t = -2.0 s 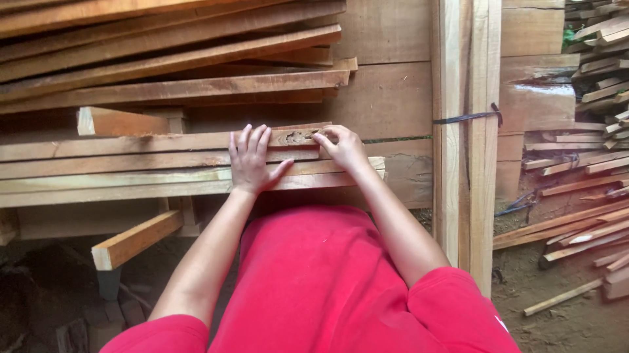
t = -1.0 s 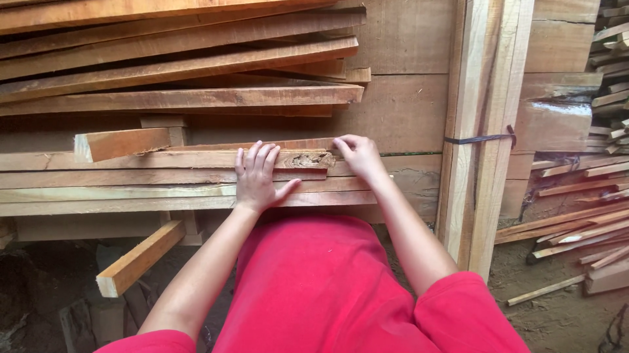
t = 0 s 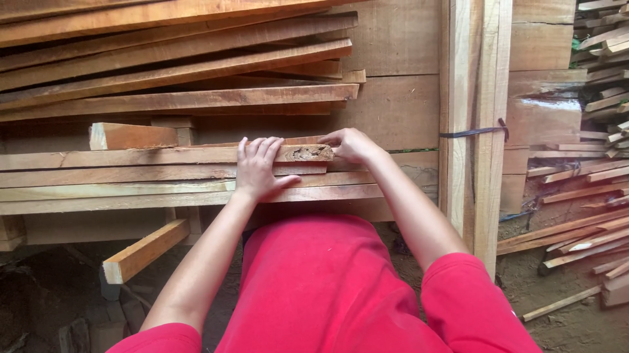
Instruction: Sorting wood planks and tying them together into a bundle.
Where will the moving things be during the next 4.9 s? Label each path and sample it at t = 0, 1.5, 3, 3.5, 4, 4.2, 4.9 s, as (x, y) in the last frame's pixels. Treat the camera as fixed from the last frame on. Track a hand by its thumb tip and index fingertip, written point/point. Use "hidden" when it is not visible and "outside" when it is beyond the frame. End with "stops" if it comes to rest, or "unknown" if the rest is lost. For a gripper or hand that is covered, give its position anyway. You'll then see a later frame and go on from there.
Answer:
left hand: (300, 178)/(283, 139) (303, 174)/(299, 141) (285, 172)/(274, 139) (286, 172)/(275, 141) (284, 166)/(275, 141) (286, 164)/(275, 141) (287, 162)/(275, 138)
right hand: (329, 152)/(319, 143) (362, 147)/(366, 145) (365, 168)/(368, 159) (358, 201)/(361, 168) (353, 202)/(357, 167) (350, 196)/(352, 165) (384, 157)/(375, 160)

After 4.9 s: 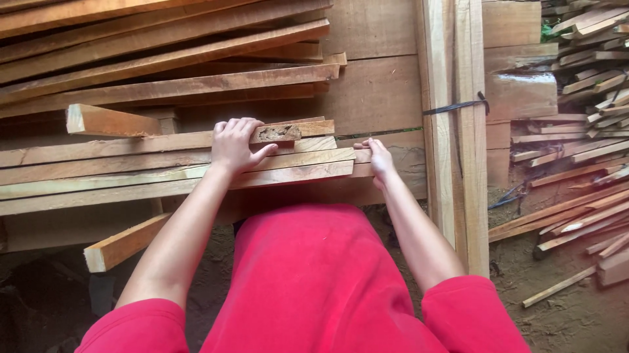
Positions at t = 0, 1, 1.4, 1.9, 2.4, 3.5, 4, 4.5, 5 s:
stack of long wood planks: (175, 168) (162, 169) (163, 169) (165, 170) (161, 166) (169, 164) stops
left hand: (274, 147)/(261, 124) (273, 149)/(262, 127) (274, 153)/(262, 125) (265, 159)/(258, 130) (264, 158)/(259, 127) (269, 154)/(264, 122) (273, 153)/(266, 122) (272, 155)/(263, 124) (271, 158)/(263, 124)
right hand: (372, 139)/(363, 143) (328, 138)/(328, 141) (327, 138)/(329, 144) (296, 193)/(298, 151) (324, 179)/(323, 147) (325, 156)/(332, 145) (317, 163)/(320, 150) (344, 134)/(343, 124) (327, 146)/(334, 133)

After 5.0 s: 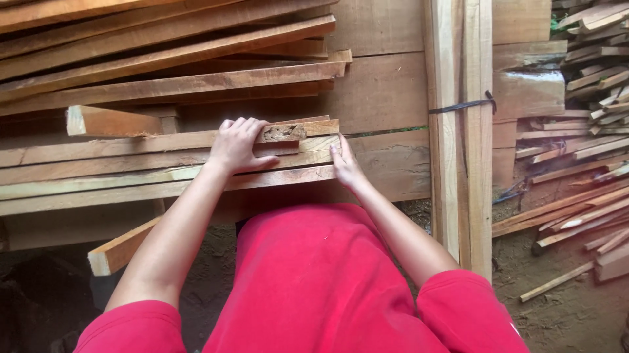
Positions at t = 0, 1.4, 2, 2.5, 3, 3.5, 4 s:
left hand: (274, 158)/(266, 123) (277, 144)/(272, 123) (307, 139)/(303, 120) (312, 140)/(307, 120) (317, 137)/(308, 118) (318, 132)/(309, 117) (311, 183)/(302, 137)
right hand: (331, 146)/(338, 133) (327, 151)/(332, 133) (328, 148)/(335, 131) (335, 147)/(340, 131) (329, 150)/(340, 134) (348, 113)/(342, 119) (338, 144)/(341, 138)

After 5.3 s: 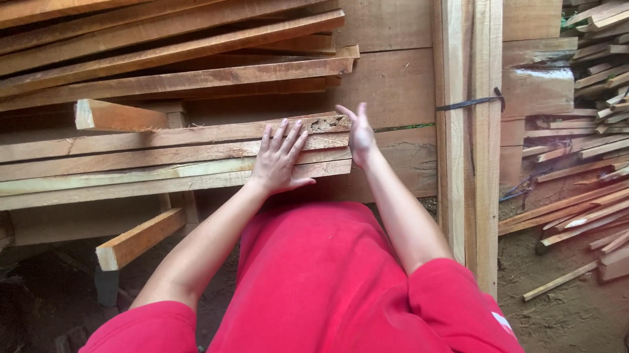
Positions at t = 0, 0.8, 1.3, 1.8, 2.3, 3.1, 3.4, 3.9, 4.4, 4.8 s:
stack of long wood planks: (175, 162) (174, 157) (174, 157) (176, 160) (178, 156) (174, 158) (180, 162) (145, 163) (81, 169) (88, 165)
left hand: (314, 182)/(306, 132) (305, 181)/(308, 132) (307, 180)/(307, 134) (306, 182)/(307, 135) (307, 180)/(310, 132) (307, 180)/(308, 129) (309, 179)/(306, 130) (261, 158)/(264, 129) (140, 201)/(106, 137) (144, 194)/(118, 134)
right hand: (365, 101)/(339, 101) (346, 96)/(346, 106) (349, 89)/(341, 102) (350, 104)/(347, 117) (357, 94)/(328, 113) (350, 110)/(346, 122) (344, 116)/(340, 111) (250, 145)/(255, 120) (200, 179)/(213, 126) (198, 181)/(218, 128)

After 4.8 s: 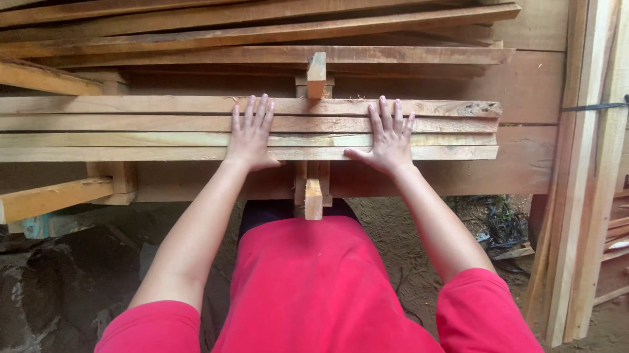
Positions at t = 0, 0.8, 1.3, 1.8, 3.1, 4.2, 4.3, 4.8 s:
stack of long wood planks: (241, 129) (216, 133) (220, 148) (224, 156) (226, 154) (230, 152) (227, 146) (232, 142)
left hand: (275, 165)/(271, 103) (128, 129)/(174, 142) (150, 136)/(181, 143) (153, 137)/(177, 142) (156, 140)/(177, 146) (147, 142)/(169, 150) (142, 134)/(168, 145) (163, 146)/(183, 160)
right hand: (345, 154)/(371, 106) (227, 169)/(202, 109) (206, 131)/(221, 100) (189, 132)/(216, 123) (201, 124)/(232, 122) (205, 130)/(236, 113) (207, 126)/(226, 100) (226, 172)/(222, 113)

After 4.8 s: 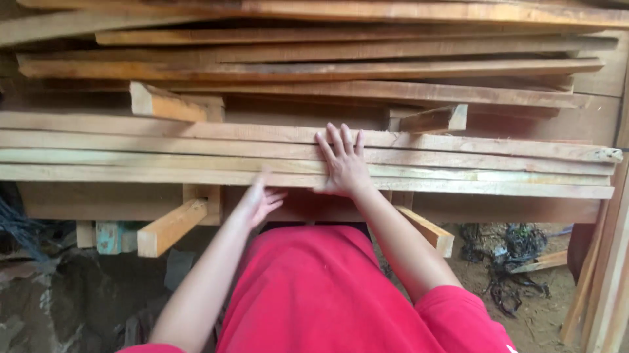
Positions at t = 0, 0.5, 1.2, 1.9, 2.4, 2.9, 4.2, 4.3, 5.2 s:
stack of long wood planks: (300, 157) (300, 163) (301, 152) (279, 140) (241, 133) stops
left hand: (268, 166)/(268, 176) (294, 195)/(306, 140) (295, 188)/(305, 134) (287, 159)/(289, 126) (96, 166)/(88, 141) outside (10, 190)/outside (7, 189)/outside (76, 186)/(75, 182)
right hand: (316, 192)/(319, 135) (328, 200)/(325, 137) (324, 192)/(325, 131) (289, 168)/(284, 143) (96, 169)/(89, 149) outside/(12, 172) (58, 196)/(73, 197) (58, 218)/(64, 219) (84, 95)/(93, 96)

